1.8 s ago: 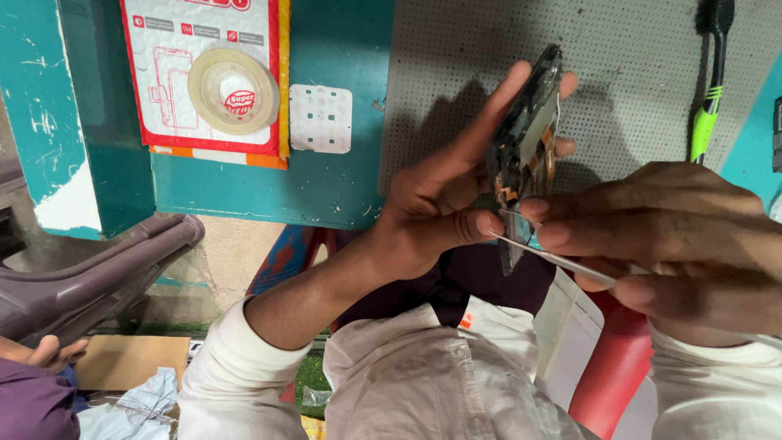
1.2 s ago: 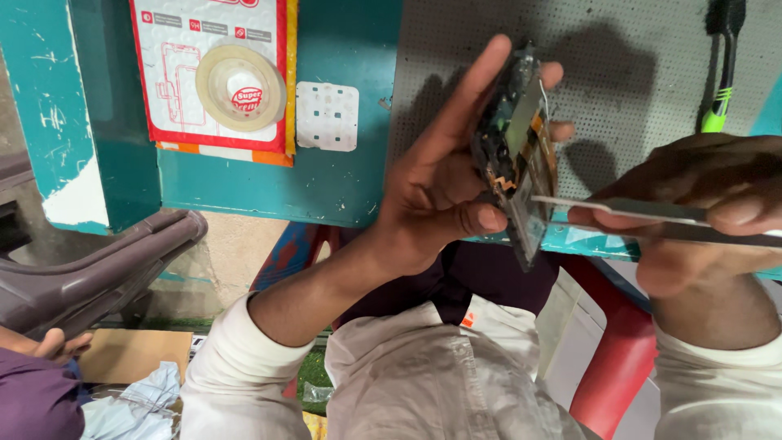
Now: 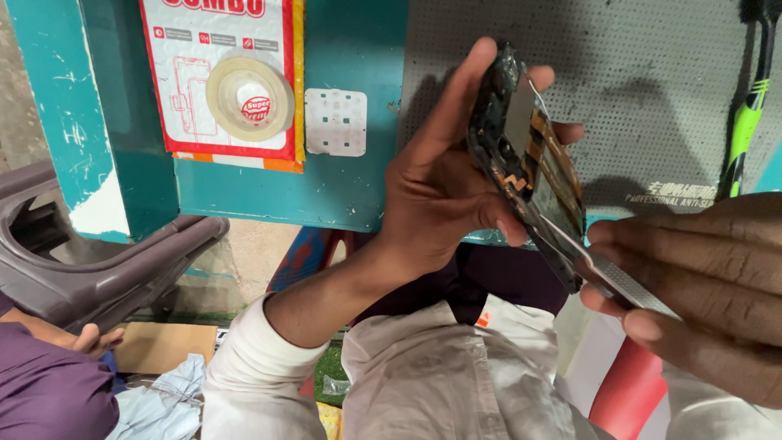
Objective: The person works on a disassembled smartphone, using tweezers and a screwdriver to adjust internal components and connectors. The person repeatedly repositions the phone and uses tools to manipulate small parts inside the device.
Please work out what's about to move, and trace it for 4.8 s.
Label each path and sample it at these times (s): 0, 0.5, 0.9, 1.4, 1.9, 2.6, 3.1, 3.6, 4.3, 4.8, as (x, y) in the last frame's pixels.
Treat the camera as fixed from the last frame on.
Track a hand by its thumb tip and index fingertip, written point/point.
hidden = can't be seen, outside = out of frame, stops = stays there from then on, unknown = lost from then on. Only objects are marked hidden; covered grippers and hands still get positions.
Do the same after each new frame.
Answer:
metal tweezers: (629, 291) (621, 297) (620, 294) (628, 287) (625, 296) (610, 293) (607, 297) (606, 295) (600, 296) (613, 294)
left hand: (520, 226)/(482, 50) (518, 223)/(483, 53) (514, 218)/(481, 50) (517, 212)/(486, 50) (512, 218)/(476, 47) (501, 220)/(474, 45) (493, 219)/(471, 49) stops
right hand: (636, 320)/(641, 305) (599, 295)/(628, 308) (600, 295)/(629, 309) (611, 304)/(628, 302) (594, 297)/(606, 298) (577, 291)/(591, 268) (572, 293)/(585, 275) (573, 292)/(585, 278) (581, 289)/(566, 296) (588, 286)/(585, 301)

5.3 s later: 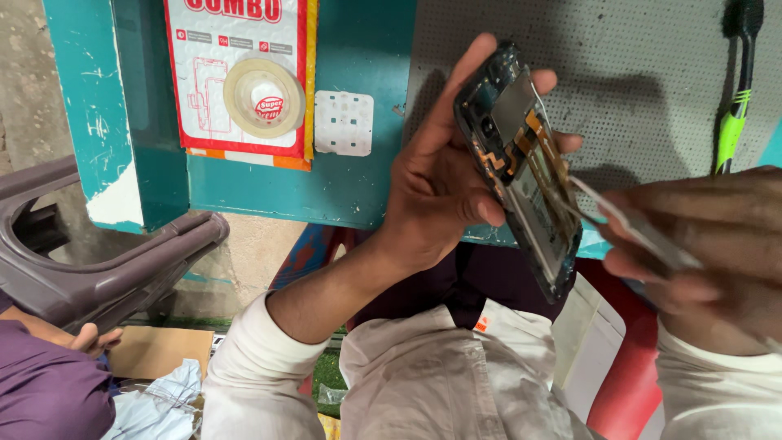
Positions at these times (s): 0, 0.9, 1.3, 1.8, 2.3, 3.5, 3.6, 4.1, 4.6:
opened smartphone: (520, 169) (546, 173) (554, 172) (556, 172) (560, 173) (545, 172) (538, 174) (531, 177) (573, 146)
metal tweezers: (660, 247) (558, 47) (558, 47) (558, 47) (558, 47) (619, 46) (632, 43) (640, 28) outside
left hand: (492, 217)/(479, 49) (513, 229)/(525, 55) (532, 248)/(533, 88) (534, 254)/(537, 96) (537, 253)/(539, 100) (525, 238)/(524, 69) (517, 235)/(516, 65) (509, 235)/(492, 52) (570, 231)/(516, 36)
right hand: (620, 256)/(614, 228) (604, 142)/(627, 104) (547, 248)/(594, 187) (542, 247)/(585, 205) (545, 258)/(576, 215) (643, 91)/(666, 79) (658, 90)/(674, 75) (638, 105)/(693, 56) (583, 253)/(647, 69)

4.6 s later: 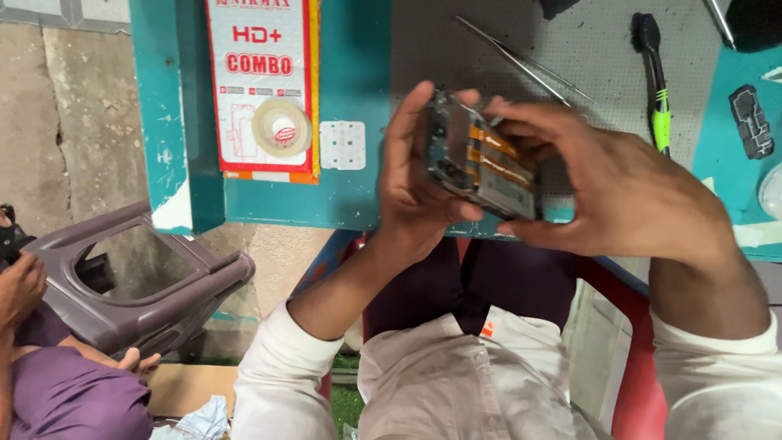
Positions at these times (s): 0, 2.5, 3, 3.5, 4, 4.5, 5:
opened smartphone: (485, 159) (507, 153) stops
black and orange screwdriver: hidden hidden (605, 115) (569, 142) (557, 175) (564, 136) (540, 83)
left hand: (482, 215)/(426, 91) (430, 113)/(434, 111) (425, 134)/(434, 138) (420, 138)/(433, 145) (425, 139)/(438, 144) (433, 154)/(448, 137) (434, 156)/(463, 128)
right hand: (514, 241)/(512, 101) (633, 10)/outside (553, 150)/(581, 84) (619, 137)/(530, 147) (668, 186)/(520, 149) (507, 165)/(555, 99) (499, 117)/(586, 48)

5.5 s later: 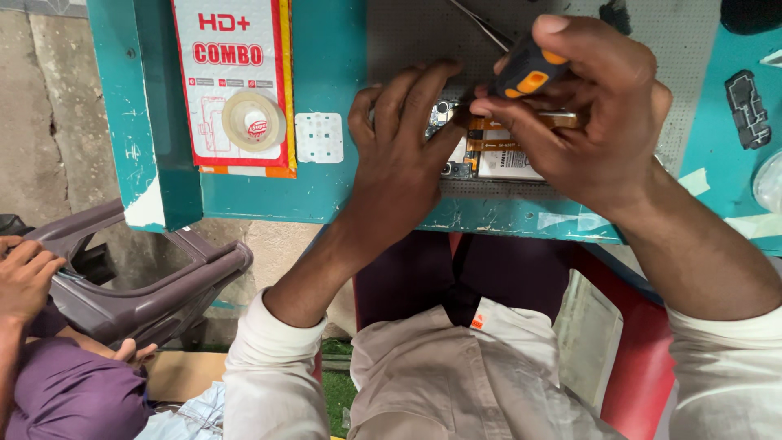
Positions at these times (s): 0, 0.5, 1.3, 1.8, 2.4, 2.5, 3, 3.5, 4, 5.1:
black and orange screwdriver: (523, 71) (514, 77) (507, 83) (502, 81) (516, 80) (513, 88) (510, 64) (510, 78) (520, 78) (515, 72)
left hand: (437, 144)/(454, 134) (443, 154)/(448, 140) (421, 163)/(453, 141) (420, 161)/(450, 139) (424, 166)/(451, 144) (426, 165)/(452, 142) stops
right hand: (488, 100)/(557, 29) (482, 111)/(542, 42) (508, 103)/(515, 57) (488, 117)/(505, 54) (505, 109)/(517, 51) (493, 122)/(510, 57) (489, 115)/(512, 42) (477, 116)/(490, 49) (486, 125)/(512, 44) (481, 121)/(517, 39)

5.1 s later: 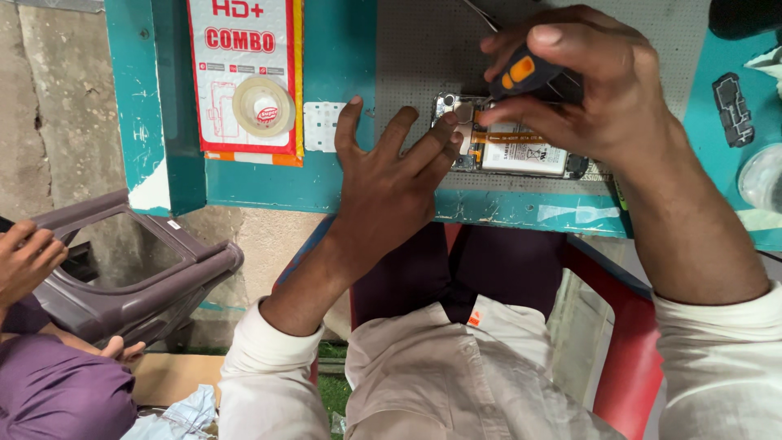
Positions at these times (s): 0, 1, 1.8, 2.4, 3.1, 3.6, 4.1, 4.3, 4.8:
black and orange screwdriver: (520, 73) (518, 74) (523, 73) (514, 73) (523, 69) (523, 68) (515, 73) (517, 70) (501, 81)
right hand: (483, 121)/(528, 40) (482, 112)/(533, 31) (496, 120)/(526, 43) (493, 111)/(522, 49) (491, 114)/(535, 41) (496, 113)/(535, 39) (502, 114)/(523, 47) (508, 87)/(521, 45) (506, 74)/(512, 41)

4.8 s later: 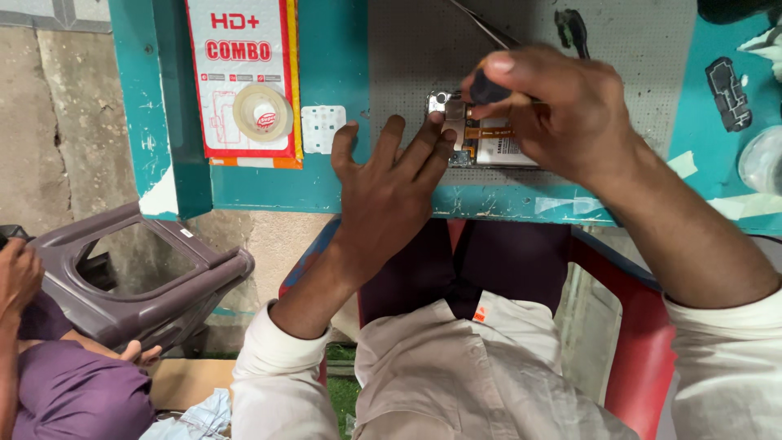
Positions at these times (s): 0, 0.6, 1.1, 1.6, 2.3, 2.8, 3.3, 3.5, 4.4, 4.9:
opened smartphone: (505, 131) (505, 131) (505, 131) (508, 137) (473, 141) (472, 148) (471, 140) (468, 141) (475, 144) (452, 143)
black and orange screwdriver: (487, 86) hidden hidden (603, 23) stops
left hand: (422, 161)/(448, 134) (410, 178)/(444, 142) (407, 167)/(438, 134) (404, 163)/(435, 124) (451, 167)/(454, 78) (505, 220)/(436, 88) (512, 227)/(436, 88) (510, 230)/(438, 93) (512, 225)/(442, 93) (489, 197)/(428, 91)
right hand: (496, 78)/(494, 48) (618, 16)/outside (567, 93)/(588, 30) (501, 182)/(478, 79) (475, 167)/(525, 46) (499, 160)/(482, 93) (497, 172)/(489, 93) (494, 174)/(488, 95) (490, 168)/(496, 96) (558, 83)/(567, 57)

